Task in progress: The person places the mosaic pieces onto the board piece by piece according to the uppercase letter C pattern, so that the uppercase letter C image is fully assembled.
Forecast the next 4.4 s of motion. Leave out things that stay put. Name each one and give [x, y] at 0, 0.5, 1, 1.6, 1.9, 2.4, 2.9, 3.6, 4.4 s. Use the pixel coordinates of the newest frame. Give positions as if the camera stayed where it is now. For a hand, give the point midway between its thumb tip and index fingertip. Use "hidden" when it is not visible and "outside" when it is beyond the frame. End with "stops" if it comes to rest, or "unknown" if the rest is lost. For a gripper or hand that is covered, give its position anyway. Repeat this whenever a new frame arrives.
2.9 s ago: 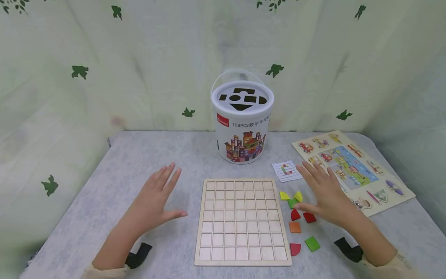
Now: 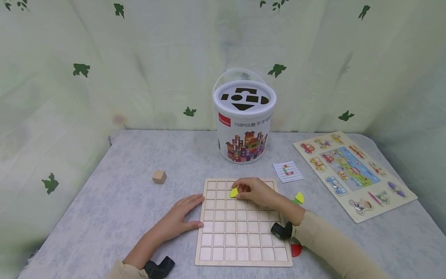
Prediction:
red square tile: [310, 220] [310, 220] [310, 220] [310, 220] [310, 220] [312, 220] [307, 209] [253, 177] [242, 194]
right hand: [227, 192] [226, 193] [227, 194] [260, 187] [285, 200] [301, 218] [297, 210] [245, 178] [234, 194]

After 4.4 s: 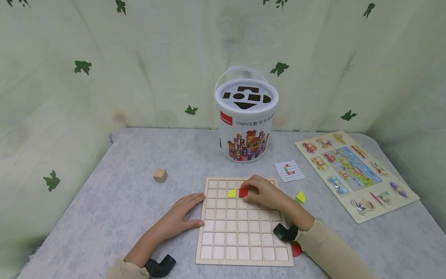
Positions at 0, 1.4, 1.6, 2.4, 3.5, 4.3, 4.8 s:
yellow quarter-circle tile: [301, 197] [301, 197] [301, 197] [299, 192] [257, 193] [252, 193] [251, 193]
right hand: [235, 193] [286, 191] [291, 194] [288, 192] [247, 194] stops

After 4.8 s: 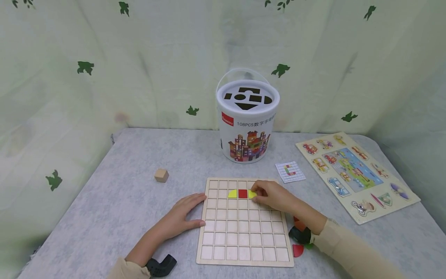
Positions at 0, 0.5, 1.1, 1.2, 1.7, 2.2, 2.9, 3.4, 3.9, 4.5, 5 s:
green square tile: [296, 205] [296, 205] [296, 205] [296, 205] [296, 202] [277, 190] [236, 196] [236, 203] stops
right hand: [245, 195] [265, 187] [288, 201] [288, 202] [289, 202] [271, 191] [230, 196] [229, 203] [226, 203] [235, 196] [279, 208]

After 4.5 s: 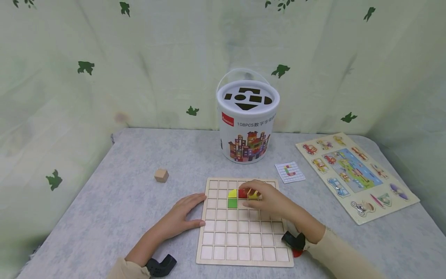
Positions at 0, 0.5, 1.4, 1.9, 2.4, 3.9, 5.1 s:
green square tile: [307, 242] [307, 242] [307, 244] [302, 231] [269, 221] [233, 214] [232, 214]
right hand: [235, 196] [279, 208] [297, 244] [291, 233] [262, 222] [226, 214] [277, 210]

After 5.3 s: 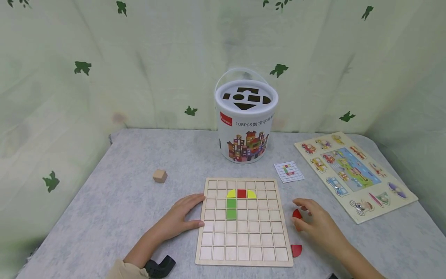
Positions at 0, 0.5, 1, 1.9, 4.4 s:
red quarter-circle tile: [297, 214] [292, 215] [291, 213] [237, 227] [232, 225]
right hand: [284, 210] [283, 214] [282, 215] [230, 228] [291, 229]

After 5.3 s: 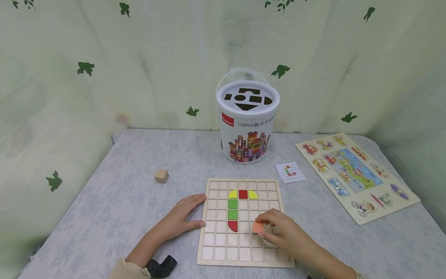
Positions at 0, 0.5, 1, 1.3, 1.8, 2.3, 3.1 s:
orange square tile: [258, 227] [247, 227] stops
red quarter-circle tile: [297, 252] [297, 252] [297, 252] [297, 252] [297, 252] [297, 252] [287, 235]
right hand: [250, 227] [238, 227] [237, 226] [237, 225] [266, 226] [286, 248] [278, 238]

